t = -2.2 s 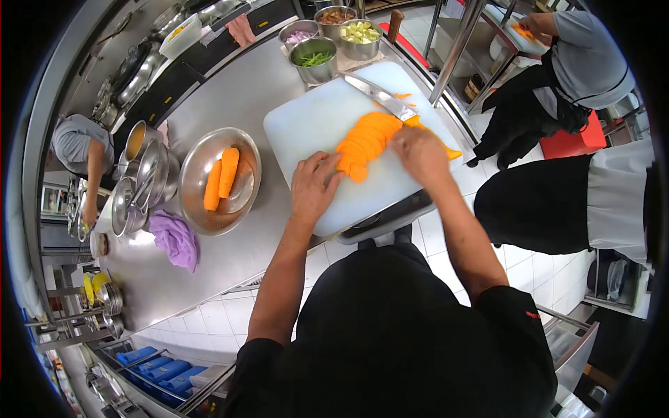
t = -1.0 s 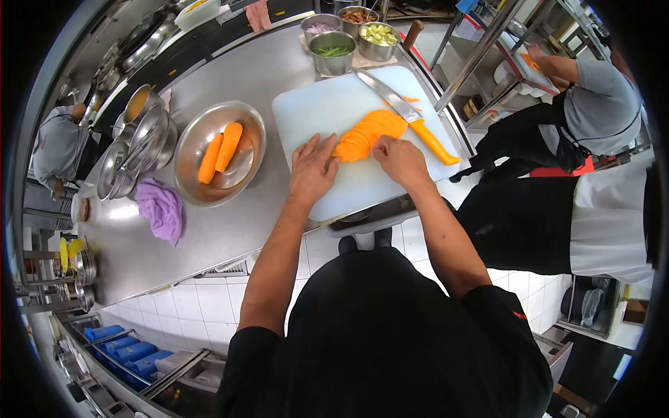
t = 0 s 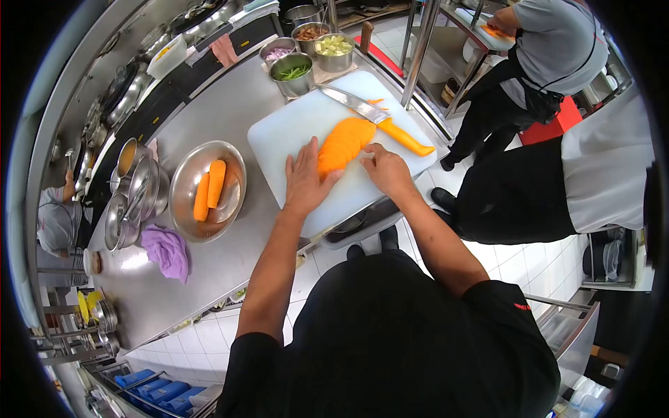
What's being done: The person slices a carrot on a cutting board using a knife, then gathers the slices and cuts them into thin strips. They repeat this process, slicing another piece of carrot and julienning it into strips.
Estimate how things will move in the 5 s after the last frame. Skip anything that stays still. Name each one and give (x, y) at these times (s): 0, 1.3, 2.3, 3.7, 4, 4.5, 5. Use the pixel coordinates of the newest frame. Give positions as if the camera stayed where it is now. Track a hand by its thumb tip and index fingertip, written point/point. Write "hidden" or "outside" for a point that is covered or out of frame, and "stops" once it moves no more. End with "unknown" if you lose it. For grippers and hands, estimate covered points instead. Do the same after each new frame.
chef's knife with yellow handle: (375, 116) (387, 112) (388, 133) stops
row of overlapping carrot slices: (344, 143) (357, 127) (348, 159) (337, 157) stops
left hand: (340, 173)/(313, 138) (376, 140)/(358, 115) (366, 147)/(350, 123) (329, 205)/(303, 162) (318, 202)/(297, 170) (308, 205)/(293, 188) (306, 203)/(291, 190)
right hand: (363, 159)/(367, 155) (407, 132)/(411, 119) (410, 146)/(408, 136) (403, 155)/(409, 145) stops

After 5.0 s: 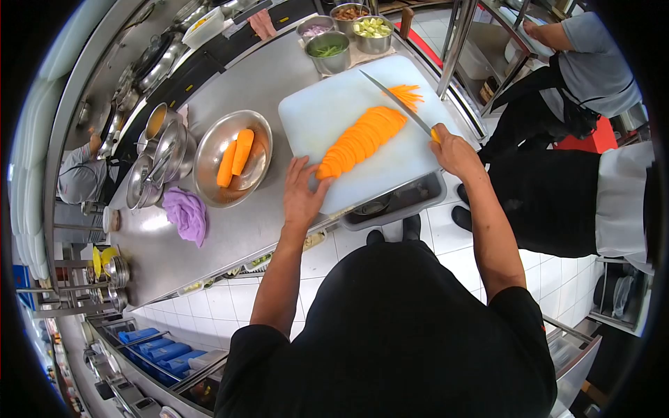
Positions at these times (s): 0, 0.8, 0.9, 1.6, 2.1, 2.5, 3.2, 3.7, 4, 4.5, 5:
chef's knife with yellow handle: (419, 121) (419, 121) (418, 120) (402, 112) (398, 111) (398, 111) (398, 111) (398, 111) (398, 109) (411, 104) (413, 108)
left hand: (330, 180)/(316, 166) (320, 175)/(315, 169) (320, 169)/(313, 165) (320, 171)/(318, 165) (316, 166)/(316, 162) (321, 170)/(320, 163) (319, 178)/(314, 166) (328, 181)/(314, 162) (332, 183)/(321, 163) (392, 128)/(377, 103) (395, 130)/(387, 106)
right hand: (433, 144)/(440, 135) (432, 143)/(438, 132) (433, 143)/(438, 132) (420, 139)/(422, 122) (337, 165)/(338, 161) (358, 156)/(358, 157) (332, 167)/(340, 165) (392, 140)/(398, 130) (428, 139)/(424, 117) (433, 120)/(431, 105) (437, 123)/(434, 110)

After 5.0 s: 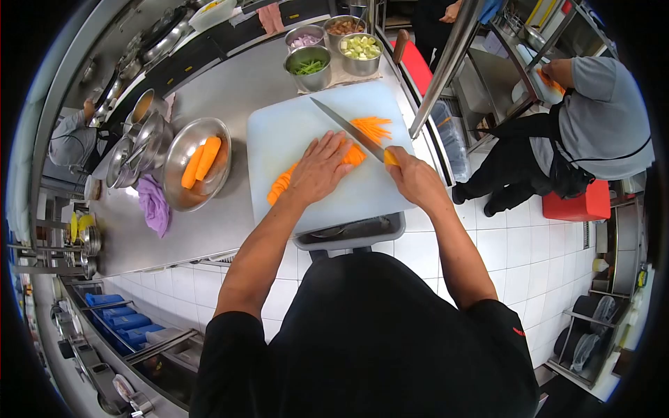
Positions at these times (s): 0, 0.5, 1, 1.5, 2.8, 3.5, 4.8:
chef's knife with yellow handle: (371, 147) (360, 143) (364, 147) (368, 154) (360, 150) (358, 150) (352, 150)
left hand: (349, 167)/(347, 139) (341, 156)/(348, 148) (343, 156)/(350, 149) (342, 156)/(349, 150) (342, 156)/(346, 150) (341, 157)/(344, 152) (334, 162)/(341, 153)
right hand: (392, 168)/(395, 153) (375, 158)/(381, 149) (374, 165)/(384, 156) (379, 177)/(390, 166) (367, 169)/(379, 158) (368, 167)/(378, 157) (363, 172)/(373, 162)

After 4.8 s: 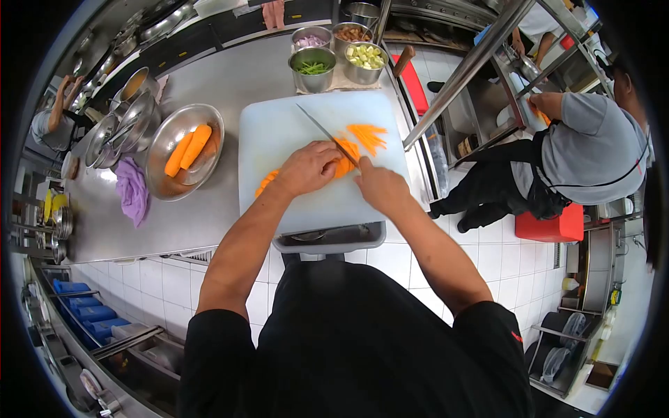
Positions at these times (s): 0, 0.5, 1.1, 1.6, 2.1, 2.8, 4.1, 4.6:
chef's knife with yellow handle: (348, 156) (356, 163) (347, 156) (356, 167) (345, 159) (344, 161) (351, 172) (341, 161)
right hand: (358, 178)/(368, 170) (361, 181)/(371, 172) (356, 178)/(366, 169) (363, 189)/(374, 179) (353, 184)/(364, 175) (354, 183)/(365, 174) (357, 196)/(368, 185) (349, 184)/(360, 174)

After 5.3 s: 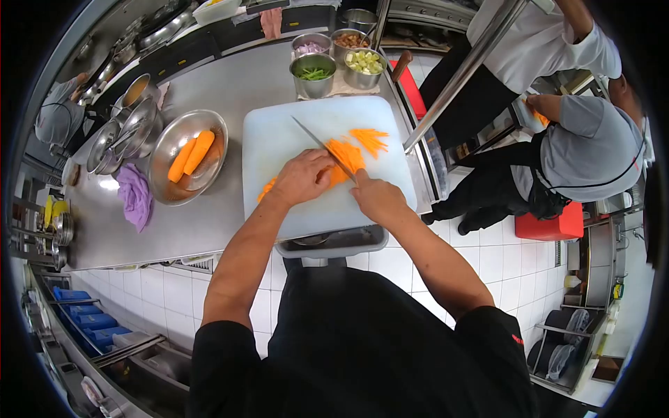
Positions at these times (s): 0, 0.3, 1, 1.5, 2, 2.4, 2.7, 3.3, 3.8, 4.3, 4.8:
chef's knife with yellow handle: (345, 169) (345, 170) (349, 174) (340, 166) (350, 177) (349, 179) (346, 176) (364, 149) (363, 180) (372, 178) (364, 178)
left hand: (324, 174)/(329, 165) (324, 174)/(328, 166) (325, 175)/(329, 166) (322, 175)/(328, 166) (323, 176)/(325, 170) (322, 177)/(326, 169) (321, 178)/(323, 168) (331, 152)/(325, 145) (310, 171)/(308, 161) (293, 185)/(285, 168) (282, 182)/(280, 172)
right hand: (355, 191)/(364, 180) (356, 196)/(366, 187) (356, 196)/(367, 188) (350, 192)/(360, 181) (359, 199)/(369, 187) (358, 202)/(369, 190) (352, 196)/(364, 182) (369, 172)/(383, 162) (372, 199)/(384, 194) (378, 198)/(389, 192) (370, 200)/(380, 188)

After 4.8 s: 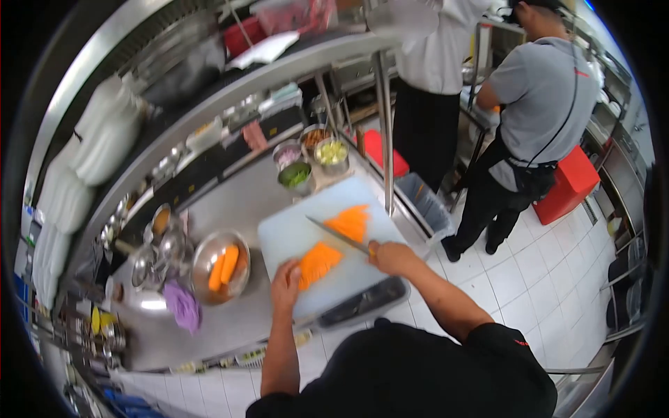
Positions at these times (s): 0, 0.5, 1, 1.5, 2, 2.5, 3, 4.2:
left hand: (297, 269)/(295, 263) (297, 269)/(295, 263) (298, 270)/(295, 263) (297, 271)/(295, 265) (297, 271)/(295, 265) (310, 275)/(298, 260) (307, 274)/(297, 260) (313, 270)/(301, 249)

